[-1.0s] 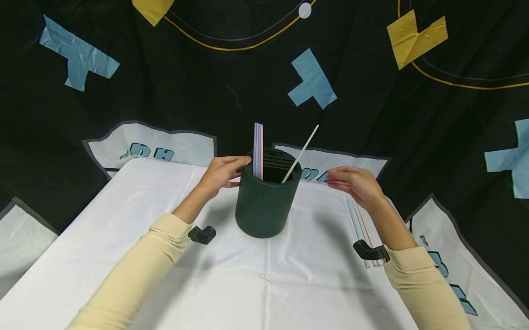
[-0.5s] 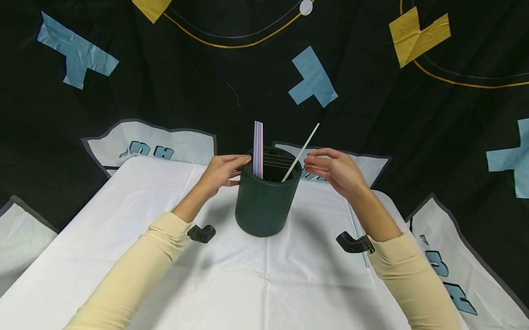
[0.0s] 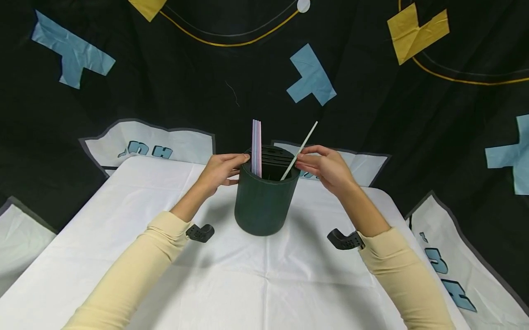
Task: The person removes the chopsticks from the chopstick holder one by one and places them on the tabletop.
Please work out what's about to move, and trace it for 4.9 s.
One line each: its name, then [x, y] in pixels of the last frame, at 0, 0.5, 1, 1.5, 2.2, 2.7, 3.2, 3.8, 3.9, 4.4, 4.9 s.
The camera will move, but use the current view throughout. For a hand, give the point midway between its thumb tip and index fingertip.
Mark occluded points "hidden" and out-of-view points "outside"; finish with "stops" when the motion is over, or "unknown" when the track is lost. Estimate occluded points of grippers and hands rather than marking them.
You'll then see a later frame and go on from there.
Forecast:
pale green straw-like chopstick: [298, 151] [299, 151] [304, 147] [317, 140] [340, 146] [350, 180] [354, 204] [354, 218] [354, 220] [352, 225] [352, 227]
right hand: [302, 155] [298, 155] [305, 147] [323, 131] [347, 132] [354, 166] [356, 191] [352, 206] [351, 208] [349, 210] [348, 213]

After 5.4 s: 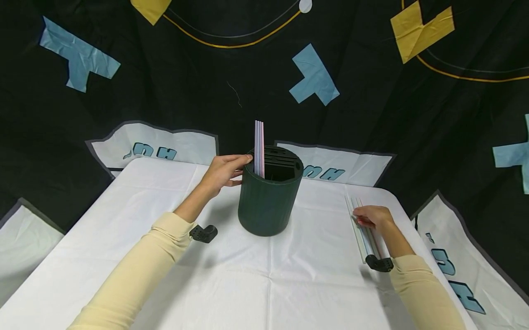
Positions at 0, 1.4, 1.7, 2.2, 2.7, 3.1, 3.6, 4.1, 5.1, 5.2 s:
pink straw-like chopstick: [263, 150] [263, 150] [263, 150] [263, 151] [278, 147] [294, 143] [315, 135] [339, 158] [349, 211] [349, 215]
right hand: [354, 212] [276, 152] [265, 152] [265, 154] [279, 146] [300, 134] [330, 117] [348, 139] [349, 195] [349, 198]

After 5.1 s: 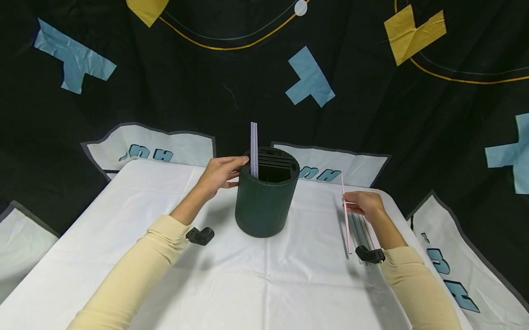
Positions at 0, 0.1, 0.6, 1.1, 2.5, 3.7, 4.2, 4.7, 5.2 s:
pink straw-like chopstick: [345, 212] [346, 216] [347, 224] [346, 228] stops
lavender straw-like chopstick: [256, 151] [256, 151] [256, 151] [256, 151] [256, 151] [256, 151] [258, 150] [270, 148] [290, 141]
right hand: [345, 195] [345, 198] [345, 206] [347, 211] [326, 169] [260, 152] [259, 154] [271, 147] [296, 130]

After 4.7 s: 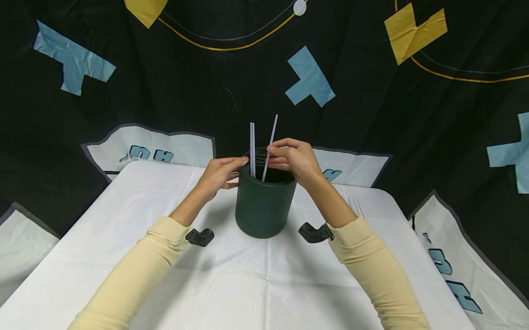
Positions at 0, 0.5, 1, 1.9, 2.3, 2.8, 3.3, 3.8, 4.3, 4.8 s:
lavender straw-like chopstick: [269, 148] [289, 141] [324, 134] [344, 193] [341, 210] [342, 221] [341, 226] [341, 229] stops
right hand: [271, 147] [295, 131] [336, 115] [345, 174] [340, 193] [341, 201] [340, 207] [340, 211] [342, 210] [335, 187]

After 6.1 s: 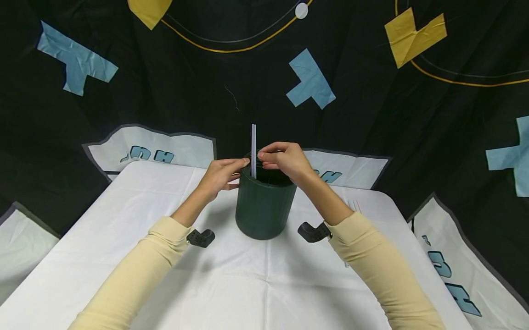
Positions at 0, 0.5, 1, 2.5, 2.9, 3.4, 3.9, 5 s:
light blue straw-like chopstick: [255, 151] [257, 151] [267, 150] [340, 157] [341, 180] [339, 211] [336, 226] [336, 232]
right hand: [260, 155] [257, 154] [268, 148] [354, 143] [349, 161] [339, 191] [336, 203] [335, 212]

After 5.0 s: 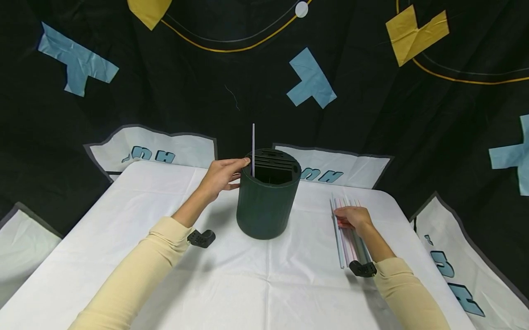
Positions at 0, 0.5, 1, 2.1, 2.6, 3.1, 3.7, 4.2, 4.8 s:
lavender straw-like chopstick: [253, 150] [253, 150] [253, 150] [253, 150] [253, 150] [259, 150] [283, 145] [308, 139] [340, 150]
right hand: [337, 212] [337, 212] [338, 194] [268, 153] [255, 156] [259, 154] [286, 141] [320, 124] [352, 137]

